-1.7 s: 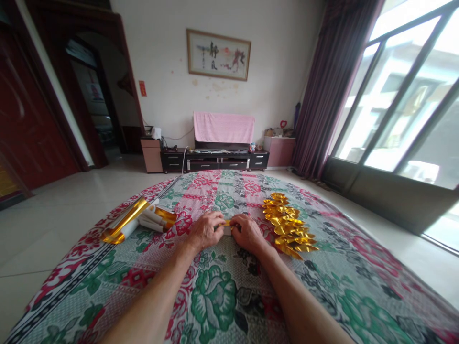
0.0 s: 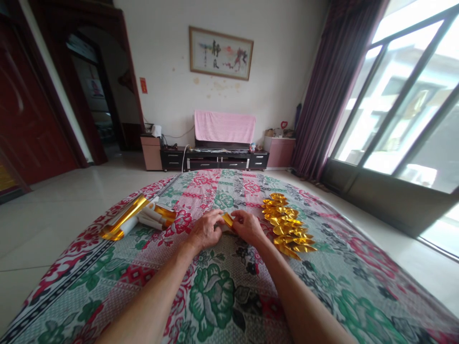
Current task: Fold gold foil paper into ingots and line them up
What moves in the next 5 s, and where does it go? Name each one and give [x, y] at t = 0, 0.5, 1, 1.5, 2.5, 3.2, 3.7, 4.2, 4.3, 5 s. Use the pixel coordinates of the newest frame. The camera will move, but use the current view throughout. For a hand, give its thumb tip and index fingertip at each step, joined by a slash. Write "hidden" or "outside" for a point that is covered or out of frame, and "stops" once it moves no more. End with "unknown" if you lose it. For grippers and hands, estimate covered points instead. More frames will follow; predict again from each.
left hand: [217, 228]/[225, 225] [218, 223]/[226, 218] [216, 222]/[224, 221] [217, 225]/[224, 226] [224, 226]/[226, 226] [225, 227]/[227, 231] [225, 228]/[227, 233] [226, 228]/[229, 233] stops
right hand: [236, 222]/[230, 216] [235, 221]/[236, 210] [232, 219]/[234, 210] [231, 222]/[228, 225] [232, 225]/[231, 227] [232, 226]/[232, 229] stops

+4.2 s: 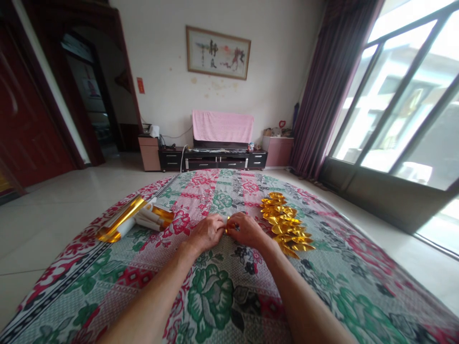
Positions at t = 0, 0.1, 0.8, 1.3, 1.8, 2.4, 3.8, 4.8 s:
right hand: [230, 230]/[229, 231] [230, 230]/[229, 231] [233, 230]/[230, 231] [233, 227]/[231, 225] [235, 222]/[233, 222] [236, 219]/[233, 221] [234, 224]/[229, 225] [230, 227]/[229, 226]

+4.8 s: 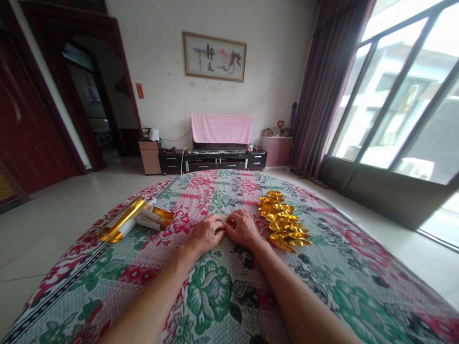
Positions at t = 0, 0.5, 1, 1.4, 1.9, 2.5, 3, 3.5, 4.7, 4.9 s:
left hand: [224, 230]/[227, 231] [220, 227]/[225, 230] [220, 227]/[225, 231] [220, 229]/[226, 232] [216, 227]/[225, 228] [214, 224]/[223, 222] [218, 225]/[221, 229] [220, 226]/[223, 225] stops
right hand: [228, 226]/[228, 224] [230, 223]/[230, 224] [231, 224]/[231, 224] [231, 224]/[231, 224] [227, 224]/[224, 228] [227, 225]/[221, 228] [228, 225]/[221, 226] [230, 228]/[223, 228] [227, 231]/[224, 233] [227, 227]/[225, 230]

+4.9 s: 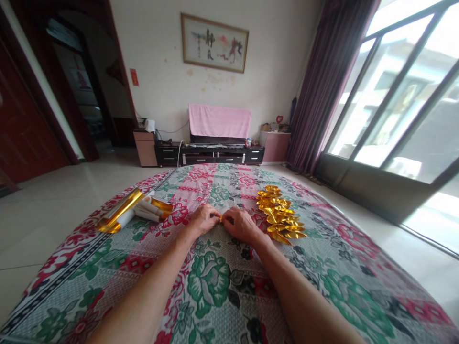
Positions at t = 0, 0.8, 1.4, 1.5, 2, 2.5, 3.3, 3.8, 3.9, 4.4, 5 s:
right hand: [226, 220]/[223, 222] [227, 215]/[225, 218] [226, 215]/[225, 218] [226, 215]/[225, 218] [226, 215]/[224, 218] [226, 215]/[224, 218] [230, 213]/[226, 214] [228, 215]/[218, 211] [228, 216]/[218, 215] stops

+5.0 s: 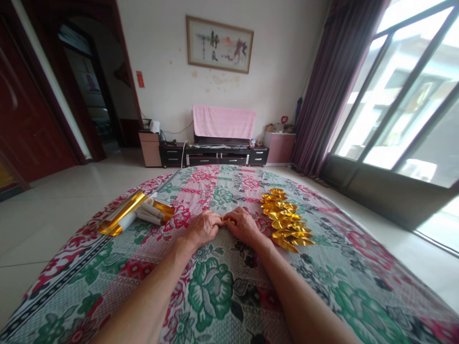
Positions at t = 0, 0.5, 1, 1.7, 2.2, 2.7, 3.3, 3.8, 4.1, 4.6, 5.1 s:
right hand: [228, 221]/[223, 221] [231, 221]/[223, 222] [227, 217]/[225, 220] [227, 217]/[225, 219] [228, 217]/[225, 221] [234, 214]/[229, 207] [233, 217]/[226, 210] [232, 219]/[226, 211] [230, 221]/[224, 209] [231, 223]/[222, 215] [229, 222]/[223, 218]

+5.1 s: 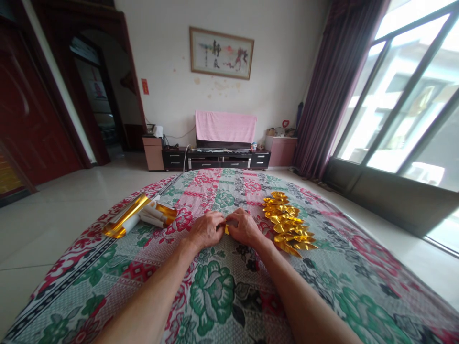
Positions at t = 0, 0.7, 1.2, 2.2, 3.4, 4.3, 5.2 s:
left hand: [224, 225]/[228, 227] [218, 224]/[224, 229] [217, 221]/[227, 219] [217, 222]/[226, 219] [219, 219]/[224, 218] [218, 223]/[222, 223] [220, 222]/[225, 227]
right hand: [231, 225]/[224, 221] [230, 224]/[224, 225] [226, 224]/[225, 225] [225, 226]/[220, 225] [225, 226]/[220, 226] [223, 234]/[219, 233] [226, 230]/[225, 233]

